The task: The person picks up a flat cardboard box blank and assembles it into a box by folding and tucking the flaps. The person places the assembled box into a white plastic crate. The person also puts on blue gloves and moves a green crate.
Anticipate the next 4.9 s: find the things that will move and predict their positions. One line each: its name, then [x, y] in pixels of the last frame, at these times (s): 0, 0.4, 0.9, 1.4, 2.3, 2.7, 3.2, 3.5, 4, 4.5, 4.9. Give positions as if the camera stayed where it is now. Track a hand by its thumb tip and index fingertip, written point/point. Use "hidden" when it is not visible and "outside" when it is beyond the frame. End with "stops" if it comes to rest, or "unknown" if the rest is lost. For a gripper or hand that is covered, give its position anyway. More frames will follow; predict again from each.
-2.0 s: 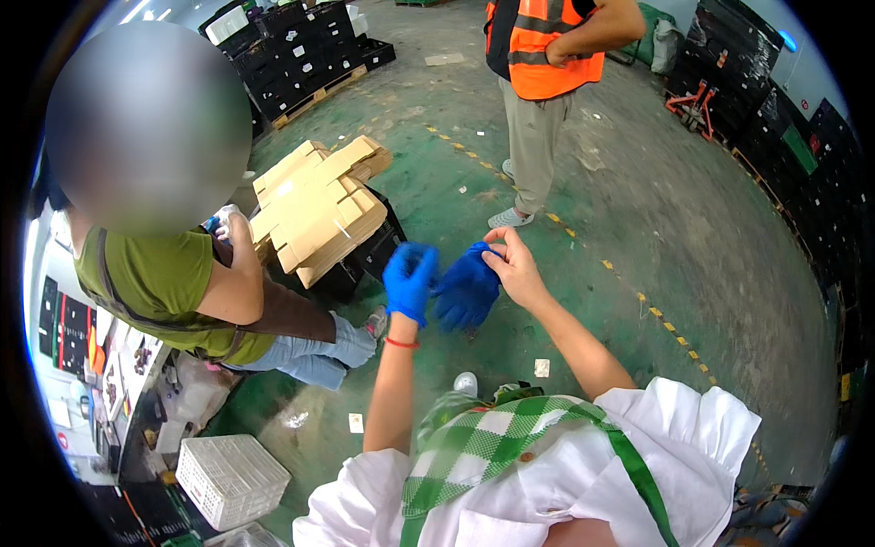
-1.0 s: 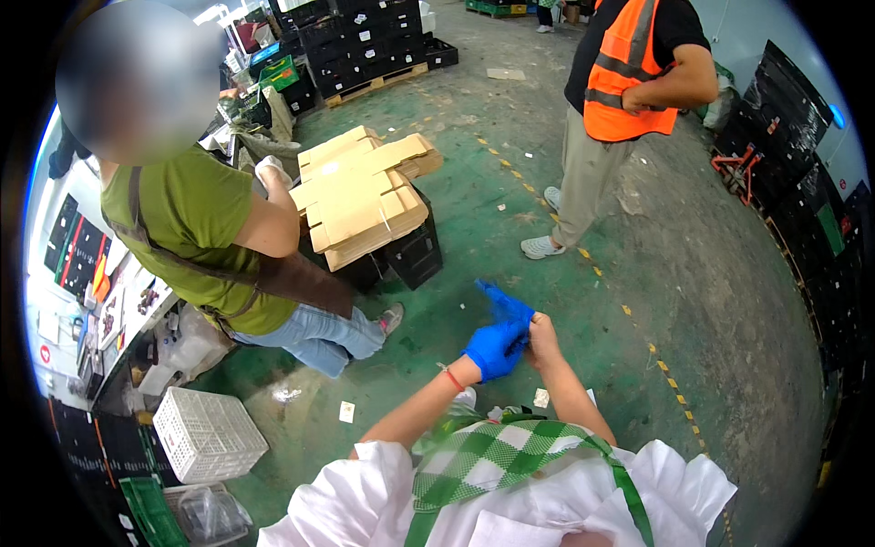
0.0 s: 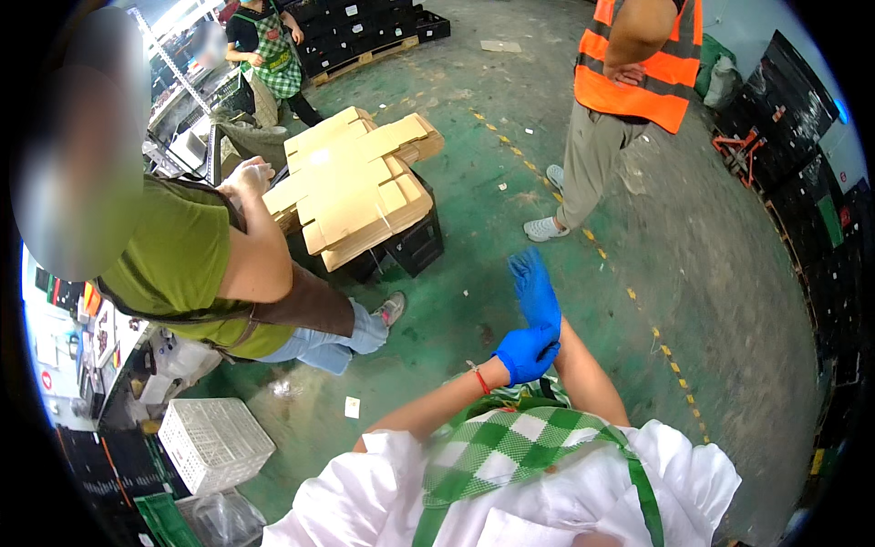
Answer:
cardboard box blank: hidden hidden hidden hidden [364, 93] [364, 93] [348, 102] [343, 98] [349, 72] [371, 60] [403, 63]
left hand: [553, 349]/[552, 344] [571, 271]/[569, 266] [546, 207]/[537, 204] [424, 188]/[403, 212] [432, 218]/[423, 238] [406, 227]/[394, 250] [404, 225]/[389, 249] [400, 226]/[389, 252] [382, 227]/[387, 231] [398, 213]/[392, 220] [392, 213]/[382, 217]
right hand: [530, 262]/[521, 253] [532, 202]/[537, 192] [476, 190]/[481, 169] [422, 172]/[419, 162] [391, 128]/[382, 103] [394, 116]/[394, 120] [410, 160]/[392, 136] [409, 155]/[389, 135] [426, 125]/[407, 109] [466, 131]/[450, 109] [467, 120]/[469, 131]

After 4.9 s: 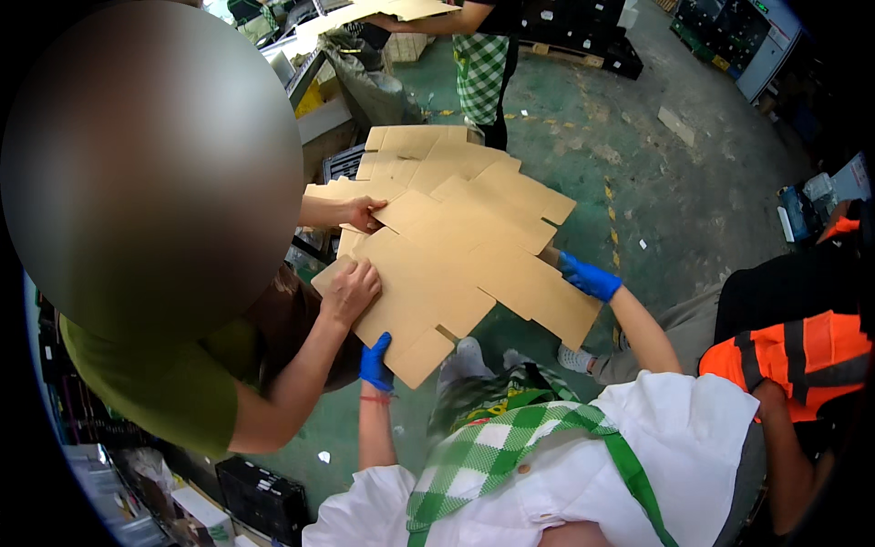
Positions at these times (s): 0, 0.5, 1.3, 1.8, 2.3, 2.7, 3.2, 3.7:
cardboard box blank: [454, 257] [581, 436] hidden outside [132, 508] [113, 453] [95, 379] [114, 313]
left hand: [389, 339]/[384, 323] [413, 422]/[407, 399] outside outside [191, 537]/[188, 517] [164, 479]/[166, 466] [125, 399]/[132, 390] [135, 355]/[143, 351]
right hand: [561, 262]/[558, 265] [598, 340]/[588, 323] [456, 526]/[457, 501] [250, 504]/[241, 491] [190, 438]/[186, 427] [177, 401]/[175, 389] [148, 343]/[150, 334] [177, 317]/[183, 314]

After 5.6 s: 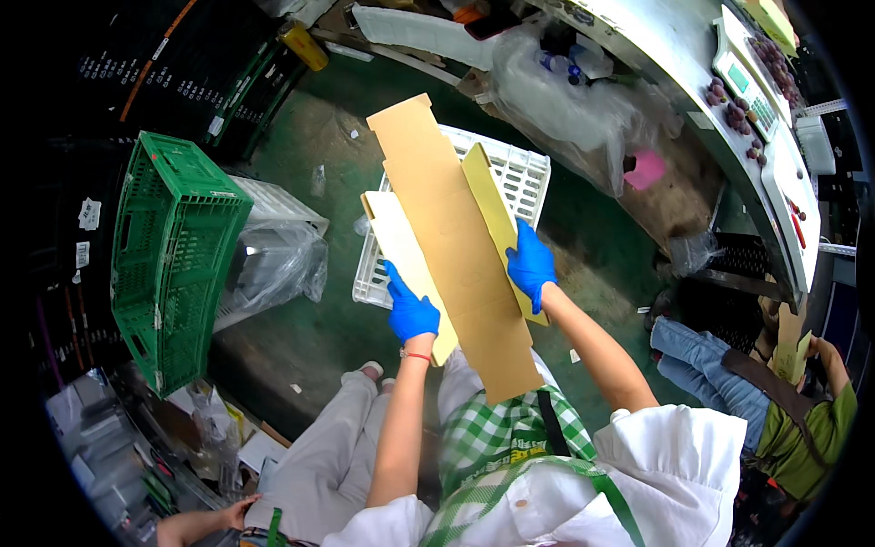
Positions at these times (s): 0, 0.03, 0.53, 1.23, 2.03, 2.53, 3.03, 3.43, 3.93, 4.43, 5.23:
cardboard box blank: [457, 246] [457, 247] [452, 236] [458, 216] [473, 213] [490, 235] [478, 250] [481, 256] [469, 251] [475, 235] [495, 230]
left hand: [425, 298]/[385, 264] [422, 299]/[382, 266] [439, 285]/[417, 245] [488, 264]/[449, 244] [493, 265]/[461, 233] [432, 248]/[434, 217] [453, 320]/[465, 285] [481, 304]/[479, 287] [491, 306]/[487, 278] [373, 216]/[351, 208] [402, 213]/[403, 202]
right hand: [510, 252]/[515, 221] [514, 250]/[519, 219] [497, 257]/[501, 218] [491, 262]/[502, 220] [515, 242]/[523, 211] [545, 237]/[535, 186] [524, 231]/[504, 191] [505, 267]/[499, 254] [508, 305]/[515, 247] [523, 294]/[512, 251] [524, 271]/[518, 242]

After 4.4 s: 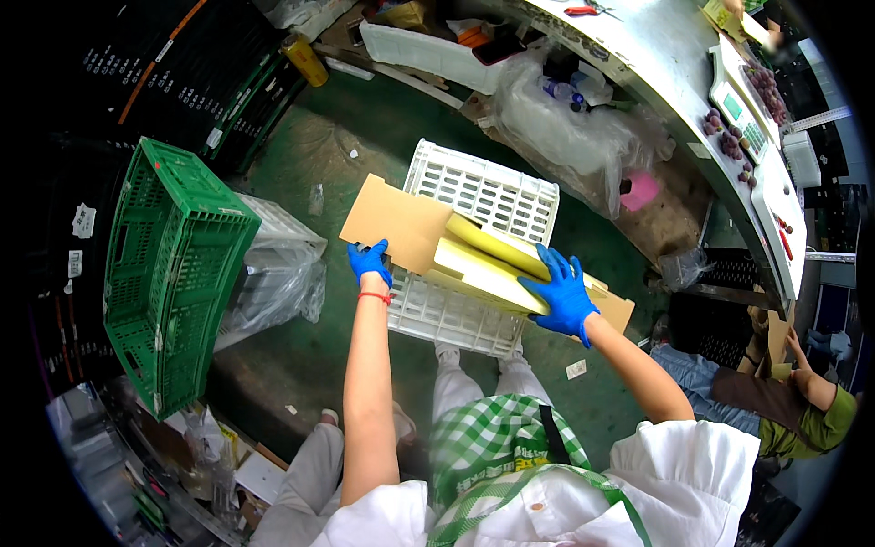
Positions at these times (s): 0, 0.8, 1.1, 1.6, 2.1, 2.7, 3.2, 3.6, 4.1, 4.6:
cardboard box blank: [489, 260] [509, 255] [510, 261] [523, 261] [522, 264] [510, 278] stops
left hand: [385, 239]/[362, 230] [415, 238]/[416, 227] [424, 230]/[412, 216] [448, 252]/[414, 228] [452, 257]/[421, 238] [445, 252]/[415, 232] [458, 256]/[442, 240] [447, 239]/[434, 219] [444, 238]/[423, 199] [439, 248]/[422, 205]
right hand: [536, 316]/[526, 275] [538, 295]/[532, 268] [542, 252]/[533, 225] [559, 215]/[529, 188] [549, 228]/[541, 214] [514, 231]/[509, 224] [517, 214]/[512, 209] [511, 213]/[506, 207] [511, 215]/[501, 203] [513, 222]/[502, 213]

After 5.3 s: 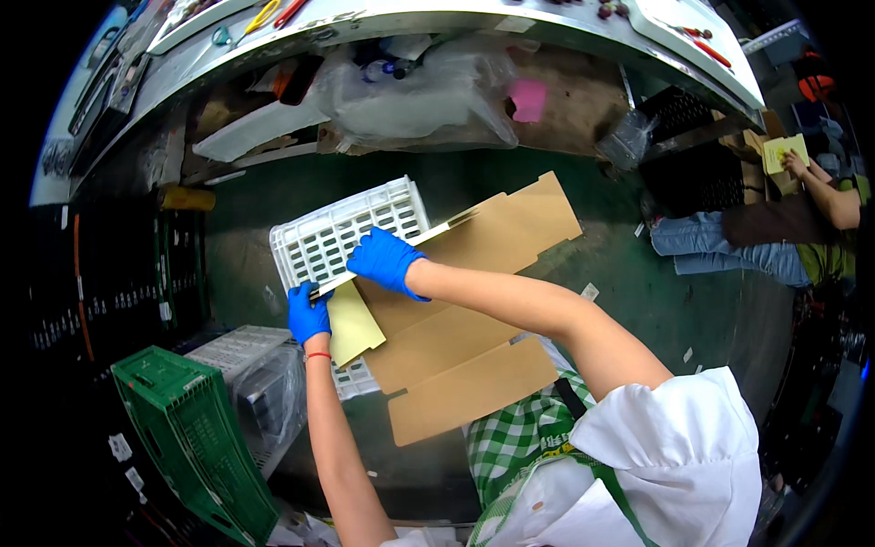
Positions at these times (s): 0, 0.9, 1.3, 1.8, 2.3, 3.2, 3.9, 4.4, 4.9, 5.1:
cardboard box blank: [424, 304] [425, 279] [426, 281] [421, 297] [420, 303] [416, 309] [410, 318] [379, 311] stops
left hand: [327, 291]/[317, 287] [324, 284]/[296, 287] [320, 271]/[294, 279] [320, 281]/[302, 293] [319, 292]/[301, 304] [321, 294]/[295, 305] [328, 314]/[300, 316] [300, 321]/[279, 330] [325, 334]/[278, 310] [335, 325]/[277, 298]
right hand: [372, 269]/[362, 265] [507, 214]/[508, 207] [506, 228]/[509, 219] [501, 257]/[502, 245] [492, 277]/[484, 246] [475, 256]/[481, 216] [467, 263]/[471, 247] [420, 246]/[421, 227] [400, 247]/[401, 214] [402, 253]/[404, 200]

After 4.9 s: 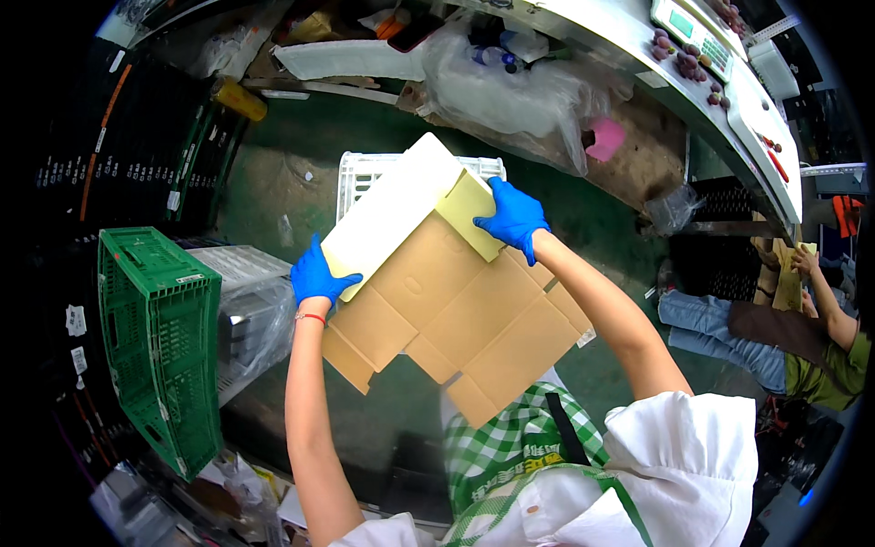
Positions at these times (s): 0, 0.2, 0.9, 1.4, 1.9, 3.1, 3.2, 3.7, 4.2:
cardboard box blank: [435, 273] [434, 277] [447, 275] [451, 289] [448, 313] [454, 312] [452, 316] [437, 315] [443, 312]
left hand: [357, 276]/[317, 233] [374, 271]/[324, 221] [383, 270]/[350, 213] [388, 295]/[361, 239] [391, 316]/[376, 277] [371, 332]/[352, 264] [387, 334]/[362, 266] [367, 303]/[343, 262] [374, 300]/[345, 258]
right hand: [478, 219]/[489, 190] [481, 225]/[499, 178] [532, 221]/[534, 169] [576, 212]/[544, 185] [569, 247]/[541, 216] [569, 268]/[531, 241] [563, 265]/[529, 235] [523, 250]/[509, 229] [503, 268]/[524, 239]

